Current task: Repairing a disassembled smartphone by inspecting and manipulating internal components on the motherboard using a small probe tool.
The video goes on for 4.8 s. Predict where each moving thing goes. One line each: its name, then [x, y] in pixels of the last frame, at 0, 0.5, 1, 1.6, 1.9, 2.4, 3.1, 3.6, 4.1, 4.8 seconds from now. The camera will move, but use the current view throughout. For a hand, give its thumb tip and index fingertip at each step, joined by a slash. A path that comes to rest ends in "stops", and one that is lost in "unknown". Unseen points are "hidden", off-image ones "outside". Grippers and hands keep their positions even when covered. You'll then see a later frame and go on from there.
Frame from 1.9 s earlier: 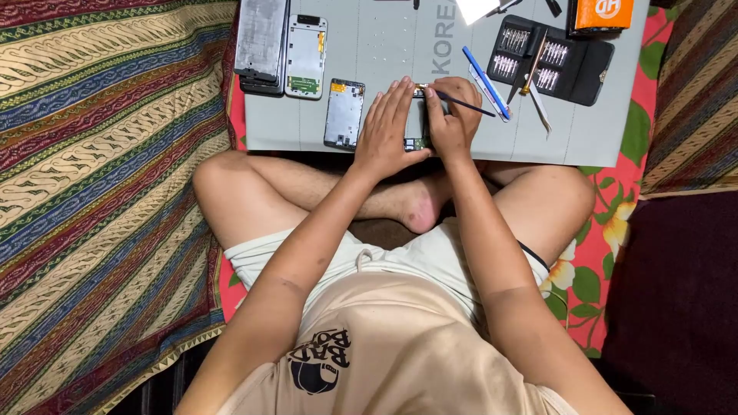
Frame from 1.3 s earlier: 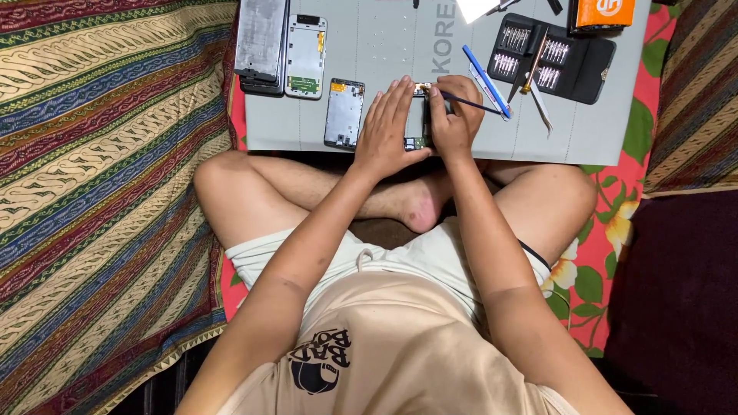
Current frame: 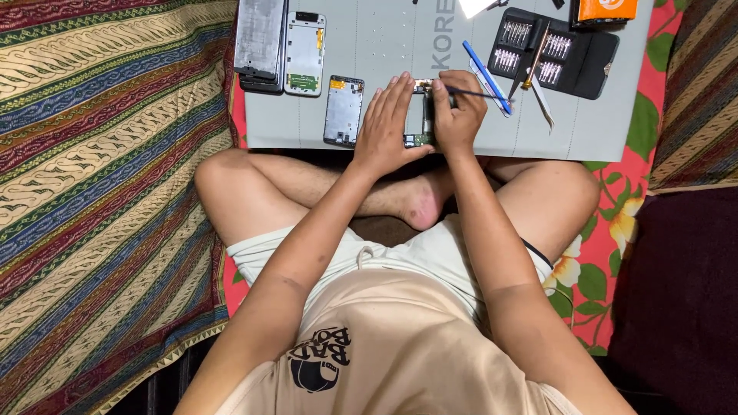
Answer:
thin dark-handled brush: [470, 93] [465, 81] [457, 83] [461, 83] [465, 80] [466, 82] [472, 82] [477, 87] [480, 92] [478, 94]
left hand: [430, 149]/[410, 79] [432, 111]/[425, 92] [429, 105]/[426, 103] [424, 102]/[418, 100] [422, 102]/[421, 102] [416, 99]/[412, 99] [416, 101]/[412, 100] [413, 105]/[411, 91] [417, 109]/[415, 90] [418, 110]/[416, 90]
right hand: [434, 82]/[437, 84] [452, 76]/[446, 91] [454, 73]/[447, 91] [443, 83]/[441, 93] [444, 78]/[442, 88] [449, 80]/[444, 91] [440, 86]/[440, 93] [449, 81]/[446, 87] [446, 81]/[445, 77] [449, 86]/[446, 77]

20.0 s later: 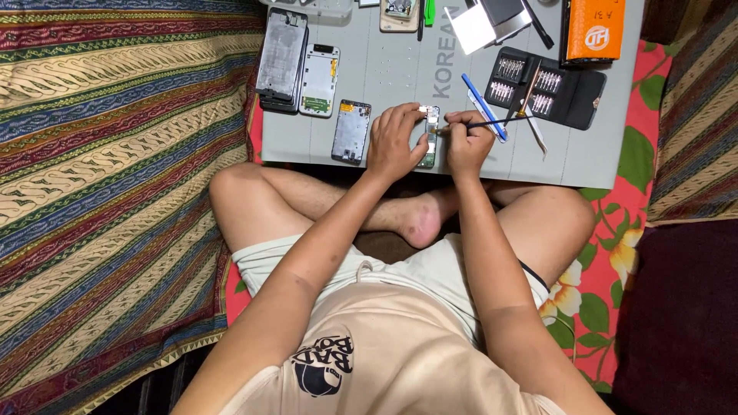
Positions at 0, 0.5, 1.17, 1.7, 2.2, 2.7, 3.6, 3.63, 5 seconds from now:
left hand: [426, 134]/[424, 115] [425, 135]/[423, 115] [513, 281]/[517, 271] [519, 289]/[496, 276] [520, 281]/[500, 262] [513, 284]/[499, 267] [498, 227]/[477, 215] [488, 207]/[471, 198] [439, 165]/[437, 102]

